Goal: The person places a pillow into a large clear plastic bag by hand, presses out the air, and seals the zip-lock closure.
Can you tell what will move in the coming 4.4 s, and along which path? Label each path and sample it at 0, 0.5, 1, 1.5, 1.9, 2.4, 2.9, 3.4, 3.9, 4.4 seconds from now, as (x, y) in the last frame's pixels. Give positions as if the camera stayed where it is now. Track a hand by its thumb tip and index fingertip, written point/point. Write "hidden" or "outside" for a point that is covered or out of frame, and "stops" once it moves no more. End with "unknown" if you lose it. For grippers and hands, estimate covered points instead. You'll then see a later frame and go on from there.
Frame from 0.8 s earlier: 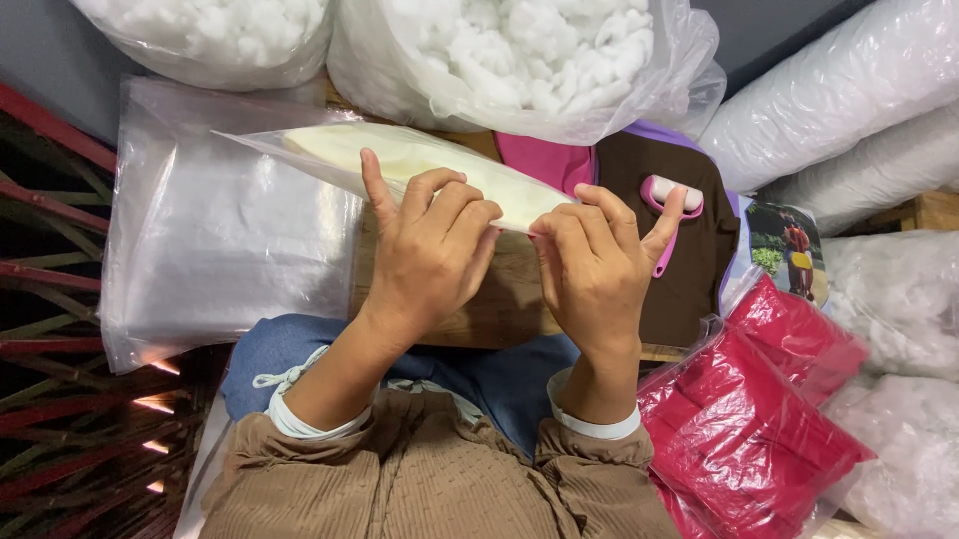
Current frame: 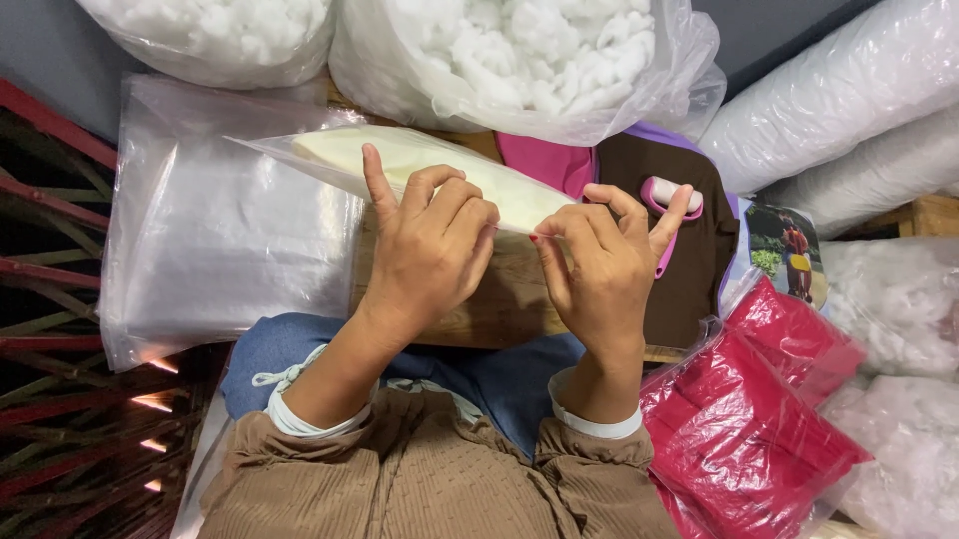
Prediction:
cream pillow in clear zip-lock bag: (462, 184) (462, 187) (470, 192) (465, 187) (450, 187) (443, 186) (442, 185) (456, 187) (463, 192) (475, 196)
left hand: (486, 213)/(485, 227) (496, 214)/(491, 230) (497, 212)/(487, 232) (486, 214)/(481, 222) (493, 217)/(487, 229) (503, 221)/(494, 238) (508, 226)/(501, 227) (503, 217)/(494, 220) stops

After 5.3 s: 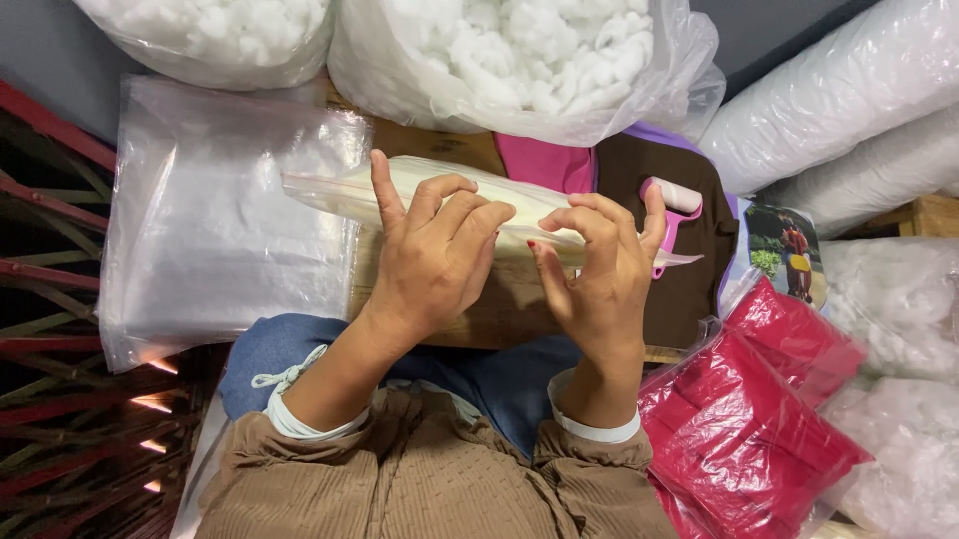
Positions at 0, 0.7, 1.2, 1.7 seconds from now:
cream pillow in clear zip-lock bag: (489, 207) (498, 214) (508, 219) (516, 220)
right hand: (537, 233)/(555, 221) (530, 234)/(543, 224) (530, 235)/(547, 223) (529, 237)/(538, 234)

